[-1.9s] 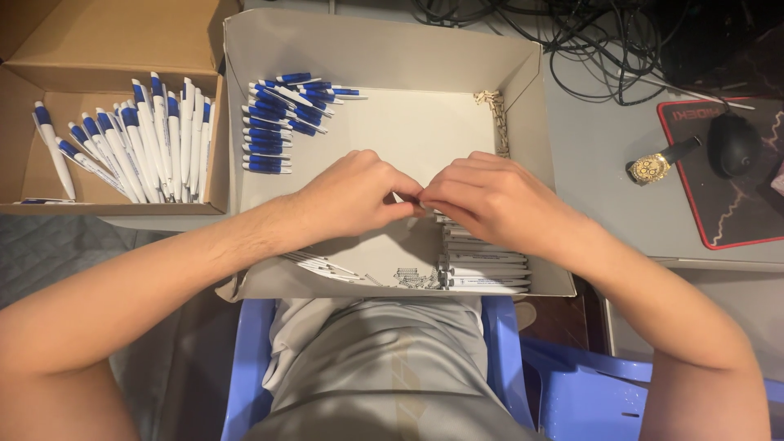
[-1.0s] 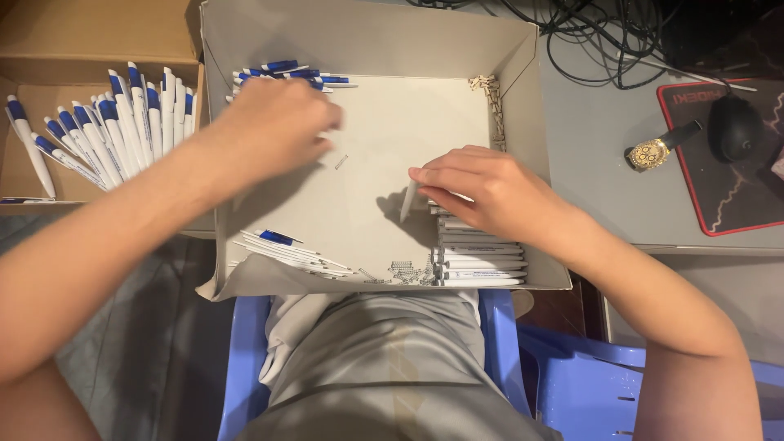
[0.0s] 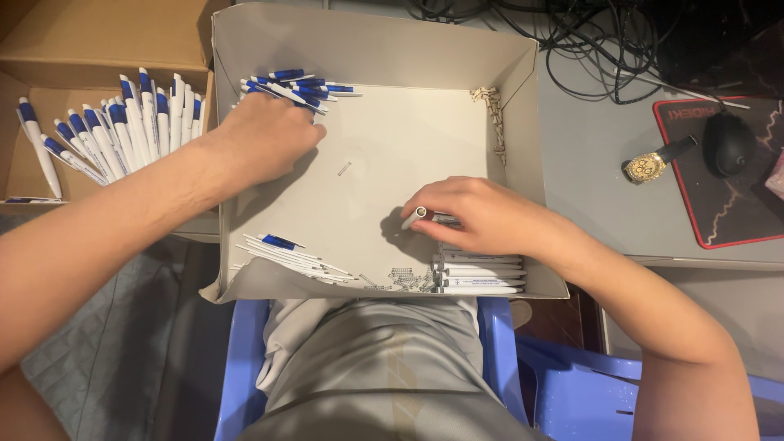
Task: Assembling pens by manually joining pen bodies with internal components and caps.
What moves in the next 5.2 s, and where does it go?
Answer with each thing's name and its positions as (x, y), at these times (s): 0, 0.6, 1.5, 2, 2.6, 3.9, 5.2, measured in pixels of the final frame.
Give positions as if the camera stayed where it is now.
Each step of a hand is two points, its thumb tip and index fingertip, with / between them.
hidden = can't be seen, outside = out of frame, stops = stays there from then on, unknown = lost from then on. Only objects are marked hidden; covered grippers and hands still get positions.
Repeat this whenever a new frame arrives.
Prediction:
white pen barrel: (414, 218) (431, 192) (449, 184) (437, 193) (436, 203) (444, 202) (430, 192)
blue pen cap with clip: hidden hidden (355, 171) (368, 183) (383, 199) (397, 199) hidden
left hand: (288, 141)/(295, 145) (334, 131)/(359, 120) (371, 192)/(386, 157) (387, 192)/(399, 183) (399, 215)/(413, 200) (416, 210)/(420, 204) (377, 198)/(411, 164)
right hand: (413, 223)/(409, 222) (427, 205)/(454, 210) (440, 190)/(434, 177) (434, 194)/(411, 191) (428, 205)/(419, 208) (433, 203)/(431, 208) (473, 191)/(445, 183)

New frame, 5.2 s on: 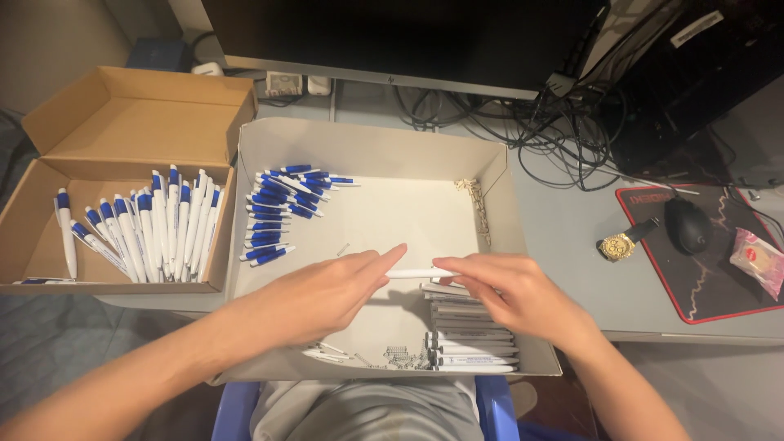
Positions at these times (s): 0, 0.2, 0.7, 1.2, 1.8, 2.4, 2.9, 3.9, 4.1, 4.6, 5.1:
white pen barrel: (423, 273) (425, 270) (423, 274) (420, 266) (416, 263) (421, 261) stops
left hand: (375, 279)/(405, 247) (377, 279)/(411, 243) (388, 282)/(394, 274) (363, 267)/(398, 266) (348, 267)/(359, 256) (355, 271)/(372, 252) stops
right hand: (462, 273)/(436, 265) (460, 270)/(434, 262) (455, 273)/(446, 296) (454, 272)/(435, 265) (450, 275)/(435, 264) (453, 260)/(437, 263) (453, 265)/(441, 252) (455, 260)/(436, 259) (454, 257)/(438, 271) (453, 262)/(435, 263) (452, 268)/(432, 258)

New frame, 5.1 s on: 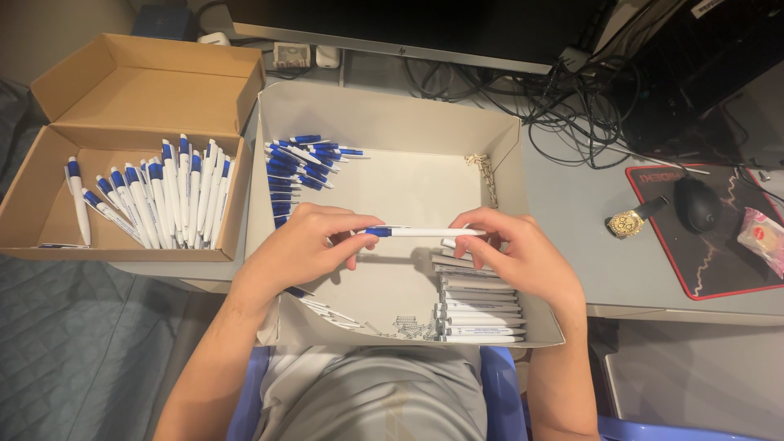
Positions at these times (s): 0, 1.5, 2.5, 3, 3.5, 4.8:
left hand: (369, 241)/(384, 226) (371, 244)/(387, 228) (371, 245)/(387, 227) (370, 245)/(388, 228) (371, 243)/(386, 230) (205, 132)/(194, 134)
right hand: (465, 241)/(446, 232) (460, 243)/(446, 252) (463, 237)/(461, 271) (460, 241)/(457, 277) (463, 242)/(446, 246) (456, 259)/(454, 269)

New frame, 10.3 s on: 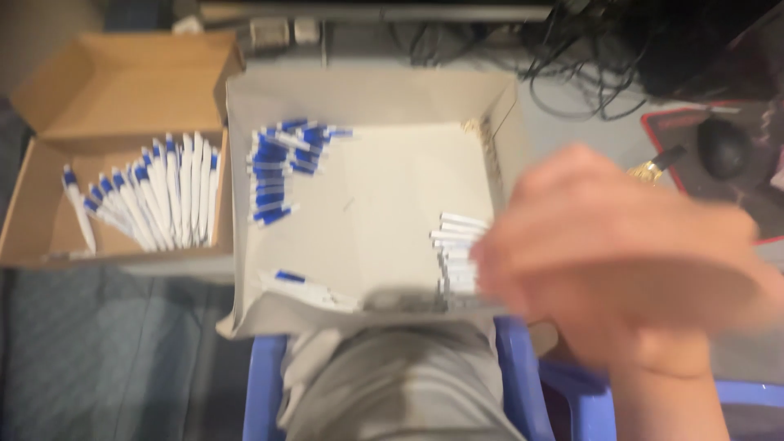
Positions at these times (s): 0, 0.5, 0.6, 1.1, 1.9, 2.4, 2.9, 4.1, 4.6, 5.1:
thin white ink refill: hidden hidden hidden hidden hidden (352, 295) hidden (352, 204) (359, 201) (363, 198)
right hand: (622, 317)/(519, 291) (475, 203)/(460, 216) (471, 209)/(459, 215) (462, 242)/(459, 237) (470, 256)/(468, 245) (468, 256)/(464, 243) (467, 256)/(469, 245) (475, 247)/(475, 243) (476, 250)/(473, 242) (475, 249)/(469, 243)

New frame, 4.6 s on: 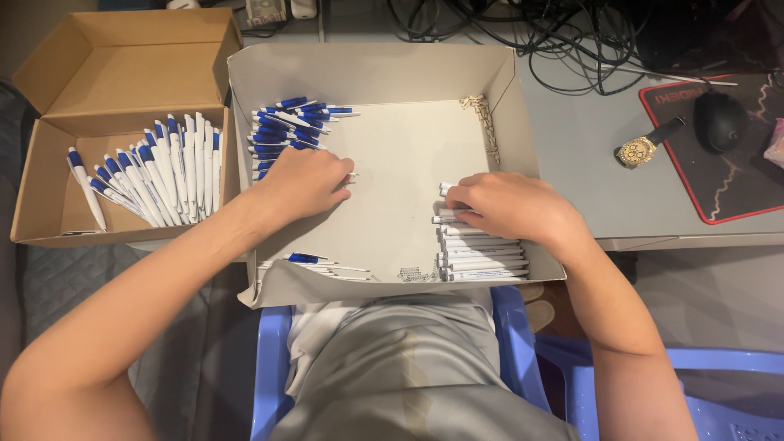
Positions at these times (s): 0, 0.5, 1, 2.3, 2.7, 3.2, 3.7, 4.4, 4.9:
second white pen barrel: (448, 186) (448, 186) (449, 209) (453, 210) (451, 212) (452, 209) (451, 211) (462, 190) (470, 203)
thin white ink refill: (350, 174) (354, 170) (365, 182) (375, 181) (371, 170) (362, 144) (350, 157) (408, 187) (422, 209)
left hand: (344, 191)/(340, 181) (348, 187)/(343, 177) (355, 199)/(349, 187) (362, 185)/(353, 187) (361, 177)/(358, 168) (346, 161)/(349, 157) (332, 173)/(328, 170) (398, 196)/(397, 190) (416, 212)/(416, 206)
right hand: (463, 217)/(461, 211) (463, 216)/(457, 212) (455, 215)/(453, 212) (450, 213)/(452, 212) (451, 212)/(451, 211) (450, 211)/(452, 212) (449, 213)/(449, 212) (452, 196)/(447, 188) (446, 205)/(443, 204)

